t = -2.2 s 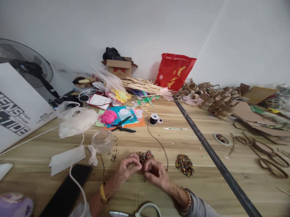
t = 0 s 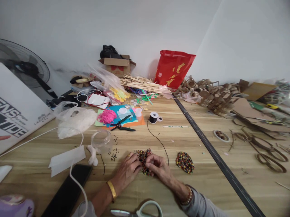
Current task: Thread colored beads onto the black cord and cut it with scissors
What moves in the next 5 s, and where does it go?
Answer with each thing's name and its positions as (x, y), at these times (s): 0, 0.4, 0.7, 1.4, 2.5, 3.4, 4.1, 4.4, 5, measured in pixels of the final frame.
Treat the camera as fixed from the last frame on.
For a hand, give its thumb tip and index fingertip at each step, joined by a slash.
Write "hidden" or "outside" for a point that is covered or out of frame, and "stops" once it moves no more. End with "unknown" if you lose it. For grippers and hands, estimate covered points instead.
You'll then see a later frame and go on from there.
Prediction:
left hand: (142, 165)/(142, 170) (140, 163)/(141, 165) (143, 167)/(143, 166) (142, 167)/(143, 168) (141, 163)/(141, 162) (143, 166)/(140, 164) stops

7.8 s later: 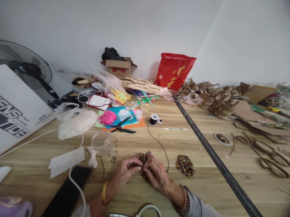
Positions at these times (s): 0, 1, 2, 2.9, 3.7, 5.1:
left hand: (142, 169)/(142, 167) (142, 169)/(140, 167) (143, 169)/(140, 172) (139, 162)/(136, 166) (143, 169)/(141, 171) (142, 169)/(143, 171)
right hand: (145, 169)/(144, 172) (145, 170)/(143, 171) (145, 180)/(148, 181) (146, 180)/(146, 184) (142, 173)/(142, 170) (151, 170)/(152, 169)

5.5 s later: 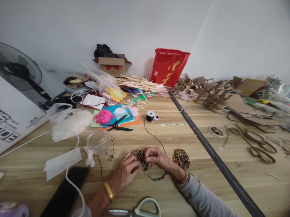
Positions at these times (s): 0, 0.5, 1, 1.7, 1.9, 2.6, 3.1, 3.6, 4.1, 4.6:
black cord with threaded beads: (166, 154) (166, 171) (167, 172) (168, 163) (167, 163) (167, 163) (167, 160) stops
left hand: (140, 167)/(141, 168) (145, 187)/(155, 171) (139, 176)/(148, 160) (140, 162)/(138, 166) (140, 162)/(139, 167) (138, 162)/(137, 167) (129, 171)/(132, 173) (128, 170)/(132, 173) (136, 164)/(137, 164) (138, 160)/(138, 159)
right hand: (145, 161)/(147, 159) (150, 151)/(151, 151) (149, 153)/(149, 152) (141, 167)/(144, 164) (140, 167)/(142, 165) (140, 163)/(140, 164) (143, 159)/(144, 163) stops

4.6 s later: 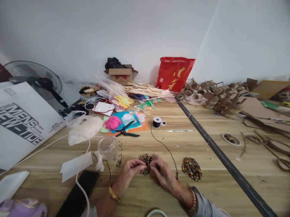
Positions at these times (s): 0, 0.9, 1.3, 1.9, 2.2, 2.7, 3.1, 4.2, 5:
right hand: (152, 167)/(151, 170) (151, 169)/(150, 172) (151, 169)/(150, 173) (150, 170)/(150, 173) (151, 170)/(150, 173) (151, 170)/(151, 173) (151, 170)/(152, 173) (151, 171)/(151, 175) (150, 172)/(150, 176)

